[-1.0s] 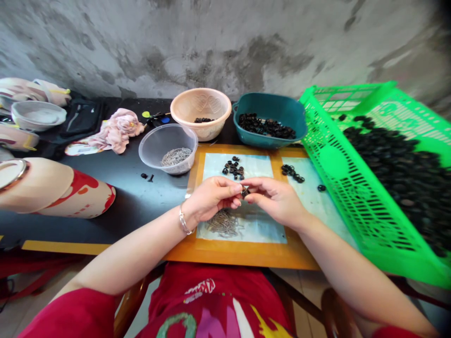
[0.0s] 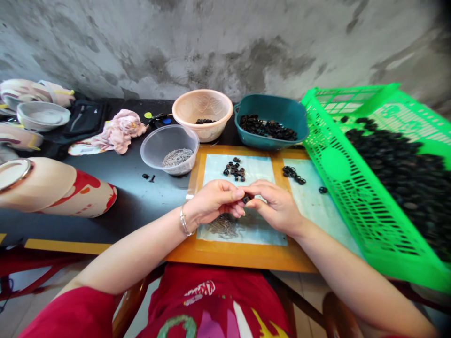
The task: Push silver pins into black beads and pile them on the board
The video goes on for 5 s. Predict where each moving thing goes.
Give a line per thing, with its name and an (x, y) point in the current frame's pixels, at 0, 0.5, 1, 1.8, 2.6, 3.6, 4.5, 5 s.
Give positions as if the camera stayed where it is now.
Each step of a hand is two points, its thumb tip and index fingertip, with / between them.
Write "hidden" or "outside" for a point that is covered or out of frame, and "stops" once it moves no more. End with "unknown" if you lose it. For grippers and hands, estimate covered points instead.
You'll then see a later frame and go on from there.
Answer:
black bead: (246, 199) (247, 199) (246, 196) (252, 192) (247, 198) (246, 196) (250, 197) (252, 197)
left hand: (249, 192)/(242, 202) (249, 193)/(243, 203) (251, 188)/(245, 200) (248, 186)/(254, 200) (249, 190)/(249, 198) (248, 189)/(240, 199) (251, 191)/(251, 203) (264, 215)/(258, 185)
right hand: (246, 204)/(237, 194) (246, 203)/(233, 189) (246, 200)/(235, 187) (248, 197)/(245, 188) (246, 207)/(239, 194) (245, 203)/(237, 192) (246, 203)/(240, 197) (248, 203)/(245, 198)

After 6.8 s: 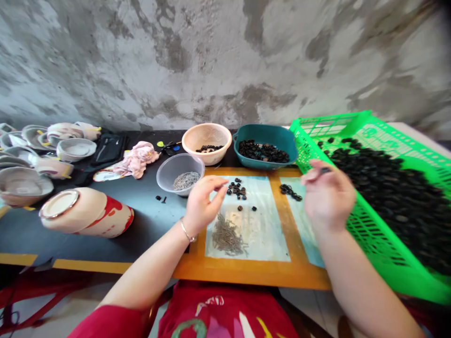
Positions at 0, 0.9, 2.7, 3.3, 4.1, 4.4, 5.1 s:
handful of black beads: hidden hidden hidden (254, 141) (293, 174) (288, 187) (285, 186)
left hand: (224, 187)/(227, 182) (197, 187)/(191, 190) (223, 206)/(226, 209) (224, 208)/(227, 213) (225, 212)/(228, 216) stops

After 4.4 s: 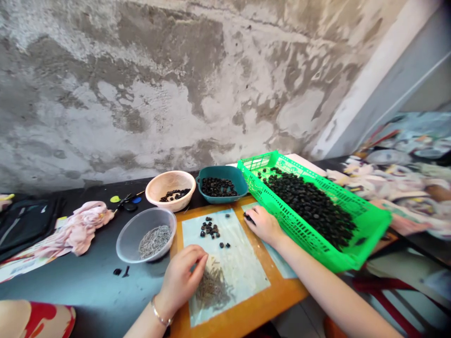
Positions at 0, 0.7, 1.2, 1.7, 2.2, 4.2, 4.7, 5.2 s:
right hand: (247, 218)/(246, 215) (244, 223)/(243, 209) (219, 222)/(218, 210) (186, 207)/(190, 207) (256, 214)/(257, 217) (165, 197)/(167, 193) unknown

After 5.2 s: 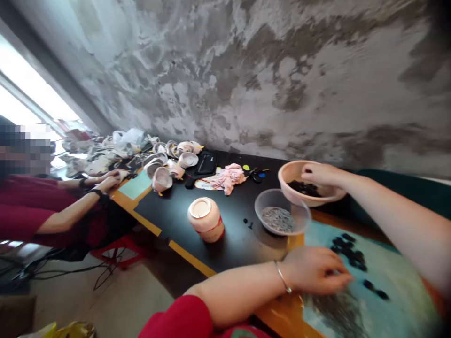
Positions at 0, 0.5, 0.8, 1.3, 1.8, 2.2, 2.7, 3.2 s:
handful of small dark beads: (304, 175) (356, 232) (337, 243) (339, 235) (343, 247) (354, 253) (355, 248) (355, 248)
left hand: (354, 282)/(346, 279) (333, 248)/(335, 253) (329, 252)/(330, 240) (331, 253)/(331, 242) (333, 253)/(336, 245) (364, 285)/(366, 275) (350, 263)/(352, 262) (333, 259)/(336, 246)
right hand: (300, 159)/(302, 164) (343, 232)/(340, 228) (331, 243)/(332, 240) (329, 248)/(328, 237) (365, 256)/(336, 224) (367, 256)/(339, 226) (385, 294)/(373, 259) (361, 267)/(356, 243)

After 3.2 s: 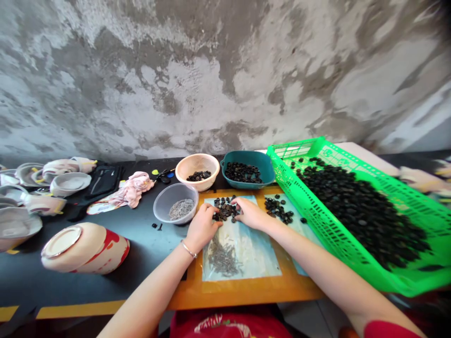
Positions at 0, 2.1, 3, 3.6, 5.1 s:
left hand: (220, 223)/(219, 213) (214, 215)/(215, 214) (227, 228)/(228, 229) (233, 223)/(230, 217) (236, 226)/(237, 222)

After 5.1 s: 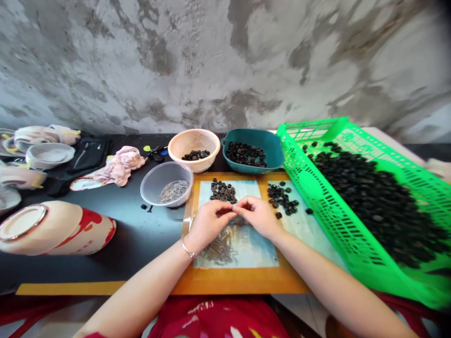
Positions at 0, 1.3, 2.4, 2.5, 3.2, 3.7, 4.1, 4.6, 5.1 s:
right hand: (234, 208)/(237, 210) (269, 201)/(274, 202) (238, 213)/(236, 204) (238, 212)/(236, 204) (237, 215)/(237, 207) (238, 215)/(238, 207) (238, 216)/(239, 208) (238, 216)/(239, 208) (235, 220)/(236, 211)

